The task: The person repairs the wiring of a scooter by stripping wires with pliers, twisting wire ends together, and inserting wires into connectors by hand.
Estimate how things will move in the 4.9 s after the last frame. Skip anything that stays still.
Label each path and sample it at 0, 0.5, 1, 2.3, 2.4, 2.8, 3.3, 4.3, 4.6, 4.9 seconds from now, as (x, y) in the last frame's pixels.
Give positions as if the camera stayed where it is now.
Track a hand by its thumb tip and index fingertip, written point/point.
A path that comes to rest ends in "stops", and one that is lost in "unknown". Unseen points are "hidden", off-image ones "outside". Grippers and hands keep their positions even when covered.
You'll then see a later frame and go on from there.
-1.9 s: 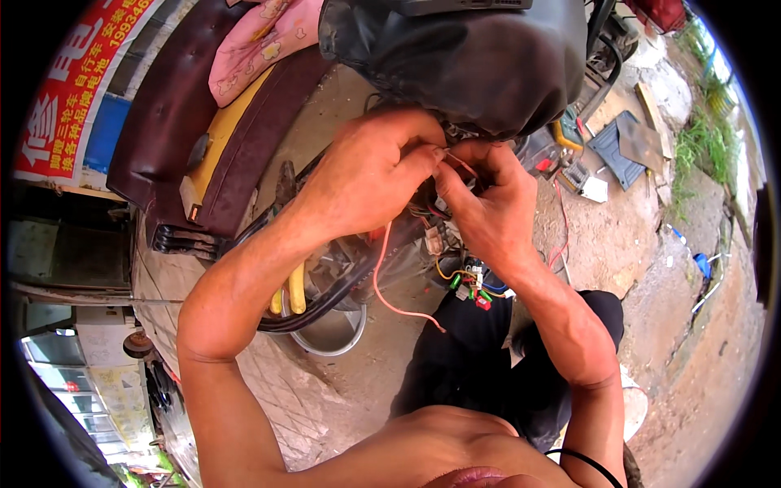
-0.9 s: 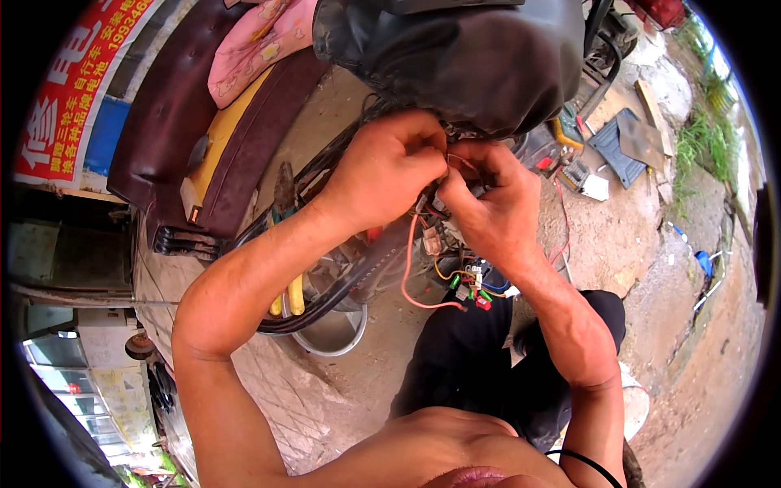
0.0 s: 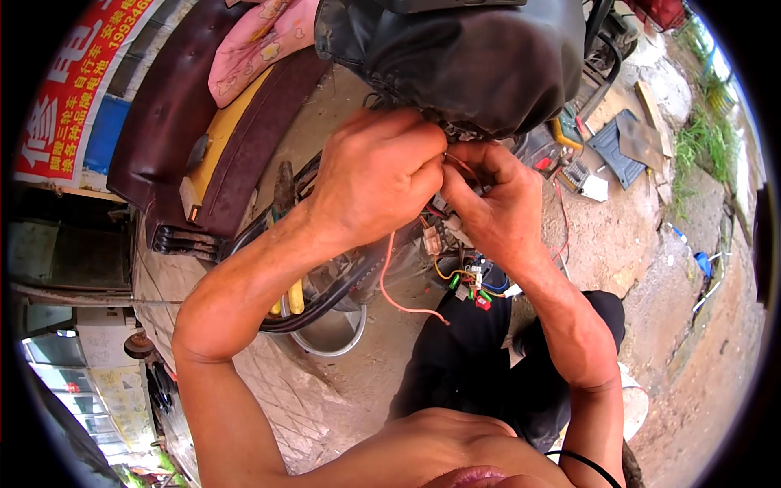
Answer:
yellow-handled pliers: (286, 216) (286, 216) (286, 216) (286, 216) (286, 216) (284, 233) (259, 226) (357, 238) (364, 229) (370, 225)
bundle of colored wires with connectors: (459, 163) (458, 174) (453, 180) (450, 170) (459, 170) (459, 177) stops
left hand: (427, 152)/(433, 142) (424, 167)/(425, 164) (427, 174)/(428, 176) (399, 163)/(386, 152) (379, 197)/(363, 175) (312, 279)/(292, 234) (252, 285)/(255, 219) (332, 301)/(339, 258) (339, 288)/(347, 250) (348, 284)/(352, 249)
right hand: (447, 169)/(453, 154) (442, 181)/(448, 166) (442, 187)/(450, 164) (442, 178)/(453, 159) stops

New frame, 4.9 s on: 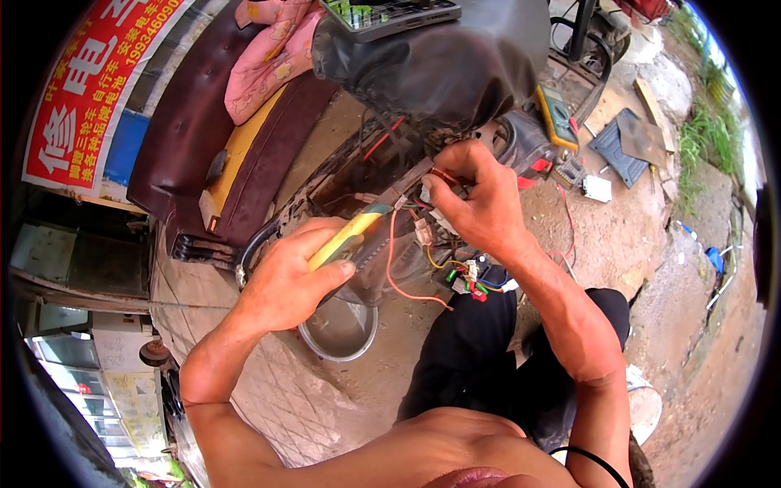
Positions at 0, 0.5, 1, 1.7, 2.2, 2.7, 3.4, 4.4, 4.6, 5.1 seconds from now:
bundle of colored wires with connectors: (444, 176) (444, 174) (449, 172) (439, 190) (444, 192) (441, 194) (441, 194) (449, 178) (452, 178) (445, 174)
left hand: (347, 270)/(352, 242) (349, 269)/(348, 252) (353, 253)/(353, 247) (354, 247)/(360, 255) (348, 243)/(361, 249) (350, 249)/(360, 254) (344, 252)/(357, 252) (347, 252)/(344, 234) (349, 254)/(346, 241) (342, 254)/(336, 237)

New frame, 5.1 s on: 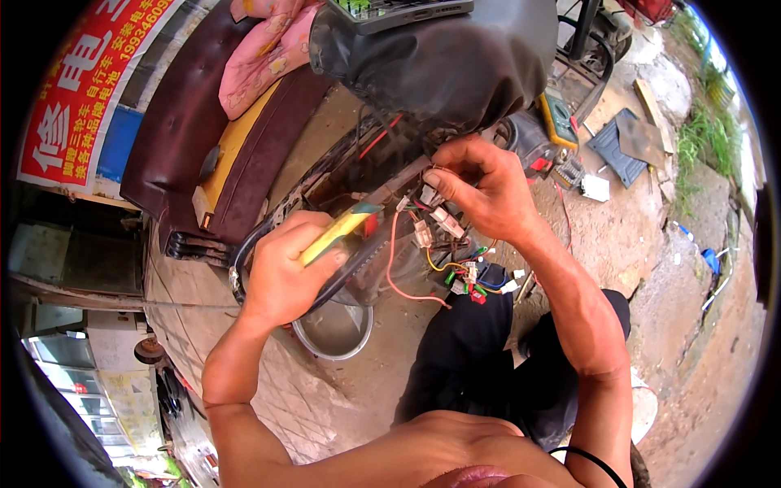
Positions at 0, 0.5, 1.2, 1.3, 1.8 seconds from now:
yellow-handled pliers: (358, 213) (357, 212) (301, 229) (302, 232) (315, 243)
bundle of colored wires with connectors: (445, 173) (451, 178) (444, 197) stops
left hand: (338, 256)/(331, 238) (330, 246)/(331, 218) (281, 263)/(276, 244) (294, 273)/(282, 250) (334, 248)/(326, 213)
right hand: (430, 181)/(439, 168) (450, 186)/(458, 179) (448, 201)/(447, 190) (446, 205)/(450, 196) (451, 196)/(453, 190)

